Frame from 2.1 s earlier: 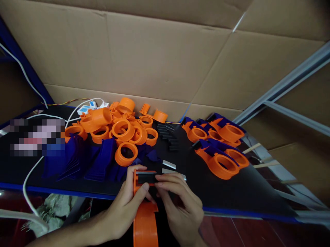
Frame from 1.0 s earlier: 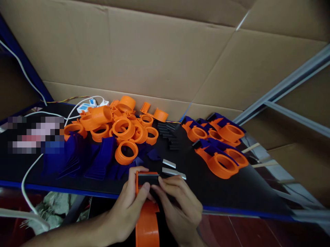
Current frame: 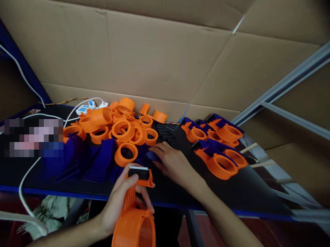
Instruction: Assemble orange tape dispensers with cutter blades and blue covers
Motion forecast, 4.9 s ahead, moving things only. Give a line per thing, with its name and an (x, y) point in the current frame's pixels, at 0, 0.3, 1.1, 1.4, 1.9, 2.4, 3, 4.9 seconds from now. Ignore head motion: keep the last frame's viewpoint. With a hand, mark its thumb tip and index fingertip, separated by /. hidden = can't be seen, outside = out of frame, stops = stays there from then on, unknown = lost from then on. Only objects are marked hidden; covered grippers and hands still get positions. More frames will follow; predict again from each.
orange tape dispenser body: (134, 218) (135, 214) (135, 214) (136, 212) (141, 215) (138, 213) (138, 218) (102, 227)
black roller: (140, 174) (137, 170) (138, 169) (137, 167) (143, 176) (139, 170) (140, 175) hidden
small blue side cap: (152, 156) (158, 166) (155, 172) (152, 170) (156, 174) (159, 170) (150, 180) (82, 215)
left hand: (139, 173)/(142, 171) (137, 169)/(142, 170) (136, 168)/(139, 166) (135, 166)/(139, 162) (144, 174)/(143, 168) (140, 170)/(140, 166) (146, 179)/(145, 171) (105, 180)/(116, 167)
right hand: (157, 159)/(149, 151) (159, 172)/(154, 155) (159, 177)/(147, 168) (159, 179)/(147, 162) (156, 174)/(151, 164) (158, 177)/(156, 160) (155, 186)/(151, 172) (115, 164)/(121, 172)

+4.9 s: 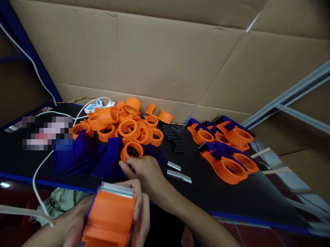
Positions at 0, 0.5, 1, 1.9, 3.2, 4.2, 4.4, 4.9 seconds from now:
orange tape dispenser body: (110, 221) (117, 220) (125, 219) (150, 184) (160, 165) (158, 173) stops
small blue side cap: (92, 208) (98, 211) (105, 214) (132, 159) (152, 178) (149, 189) (149, 192) (150, 189)
curved blue cover: (110, 154) (110, 151) (110, 149) (161, 162) (180, 172) (181, 179) (181, 179) (178, 177)

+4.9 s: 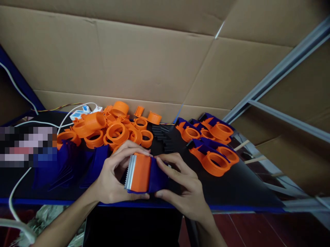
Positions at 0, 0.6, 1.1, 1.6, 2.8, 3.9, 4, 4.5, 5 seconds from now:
orange tape dispenser body: (142, 174) (154, 167) (180, 133) stops
small blue side cap: (136, 192) (135, 149) hidden hidden hidden hidden hidden hidden hidden
curved blue cover: (158, 176) (157, 153) (180, 122) (174, 122) (178, 124) stops
orange tape dispenser body: (150, 117) (150, 117) (150, 117) (150, 117) (135, 176) (151, 198) (152, 197) (146, 190) (153, 188)
serrated metal blade: (164, 165) (164, 165) (164, 165) (164, 165) (163, 165) (154, 154) (153, 153) (150, 149) (147, 148)
black roller: hidden hidden hidden hidden hidden hidden hidden (168, 148) (160, 151)
left hand: (147, 194)/(148, 155) (141, 150)/(133, 136) (142, 150)/(148, 142) (147, 153)/(154, 153) (142, 147)/(140, 145) (158, 163)/(157, 160) (157, 162)/(156, 159) (149, 154)/(148, 151) (153, 156)/(149, 150)
right hand: (156, 190)/(156, 160) (167, 163)/(163, 148) (184, 127)/(187, 126) (173, 122)/(174, 118) (168, 166)/(164, 162) (161, 155)/(158, 156) (161, 153)/(156, 151) (172, 152)/(166, 149) (163, 155)/(158, 147)

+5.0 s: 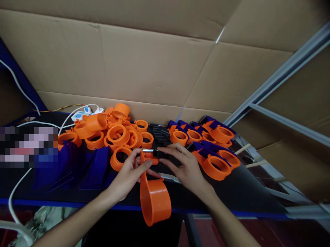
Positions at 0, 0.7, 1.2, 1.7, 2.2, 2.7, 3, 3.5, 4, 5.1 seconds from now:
orange tape dispenser body: (153, 191) (152, 192) (149, 192) (133, 189) (135, 189) (138, 194) (137, 203) (143, 196) (142, 202) (158, 189)
serrated metal blade: (147, 150) (149, 151) (147, 152) (135, 143) (136, 145) (138, 148) (142, 151) (142, 149) (144, 153) hidden
black roller: (160, 154) (152, 155) (148, 157) (137, 149) (138, 150) (141, 153) (144, 155) (144, 154) (144, 159) (145, 157)
small blue side cap: hidden hidden hidden (154, 163) (159, 155) (155, 159) (157, 159) (153, 159) (153, 163) (152, 155)
left hand: (153, 158)/(149, 153) (153, 159)/(150, 151) (153, 161)/(151, 154) (134, 145)/(145, 156) (139, 148)/(146, 149) (140, 151)/(148, 156) (141, 150)/(155, 164) (145, 152)/(146, 152) (149, 163)/(147, 159) (147, 172)/(146, 146)
right hand: (163, 158)/(158, 149) (157, 160)/(150, 155) (160, 163)/(152, 162) (158, 164)/(152, 158) (162, 158)/(160, 156) (159, 160)/(158, 144) (154, 166)/(149, 150) (156, 162)/(152, 148) (157, 170)/(154, 158) (170, 200)/(162, 182)

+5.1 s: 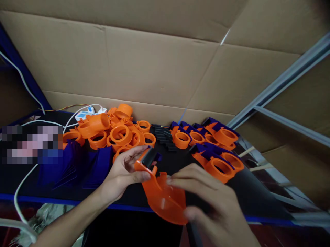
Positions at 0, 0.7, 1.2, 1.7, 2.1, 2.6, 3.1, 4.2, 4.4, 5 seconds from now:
orange tape dispenser body: (161, 190) (123, 183) (77, 184) (91, 177) (103, 171) (143, 168) (145, 171) (139, 181) (141, 177) (193, 141)
serrated metal blade: hidden (117, 129) (73, 123) (86, 124) (88, 124) hidden hidden (127, 178) (129, 175) hidden
small blue side cap: (155, 156) (103, 139) (52, 138) (71, 137) (77, 138) (118, 146) (120, 155) (133, 204) (135, 198) (183, 116)
curved blue cover: (101, 165) hidden hidden hidden (130, 143) (155, 151) (148, 152) (158, 187) (159, 183) (197, 125)
left hand: (150, 172)/(149, 147) (99, 141)/(128, 131) (39, 128)/(96, 127) (62, 129)/(101, 125) (72, 132)/(107, 127) (124, 143)/(121, 138) (133, 152)/(122, 138) (151, 214)/(148, 158) (152, 203)/(147, 153) (141, 154)/(137, 135)
right hand: (174, 201)/(165, 183) (139, 164)/(129, 176) (102, 172)/(110, 172) (102, 166)/(104, 167) (141, 147)/(140, 150) (175, 161)/(174, 161) (168, 164)/(164, 161) (157, 174)/(161, 170) (157, 168)/(159, 166) (203, 136)/(204, 126)

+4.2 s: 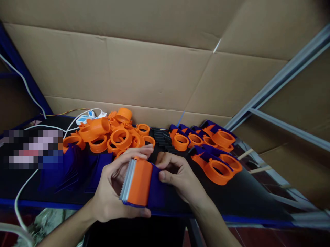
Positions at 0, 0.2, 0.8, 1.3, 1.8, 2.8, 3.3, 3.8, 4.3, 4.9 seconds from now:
orange tape dispenser body: (140, 183) (141, 179) (191, 143) (202, 135) (188, 129) (188, 133) stops
small blue side cap: (134, 204) (136, 199) (181, 120) hidden hidden hidden hidden hidden hidden hidden
curved blue cover: (157, 187) (159, 184) (195, 128) (205, 126) (203, 126) (193, 125) stops
orange tape dispenser body: (122, 115) (122, 115) (122, 115) (122, 115) (122, 115) (130, 105) (142, 168) (139, 186) (143, 198) (150, 208)
serrated metal blade: hidden hidden hidden hidden hidden (163, 179) (165, 179) (165, 180) (177, 164) (168, 166)
left hand: (151, 213)/(148, 160) (152, 203)/(147, 155) (141, 156)/(137, 138) (153, 171)/(163, 167) (156, 174)/(166, 173) (140, 155)/(144, 142) (132, 150)/(138, 138) (144, 158)/(143, 149) (154, 168)/(154, 157) (164, 180)/(164, 166)
right hand: (157, 175)/(161, 172) (157, 170)/(158, 168) (200, 138)/(201, 129) (206, 127)/(210, 127) (182, 122)/(182, 121) (140, 115)/(142, 96) (169, 199)/(170, 177) (171, 182)/(166, 180) (175, 166)/(174, 166) (170, 167)/(166, 165)

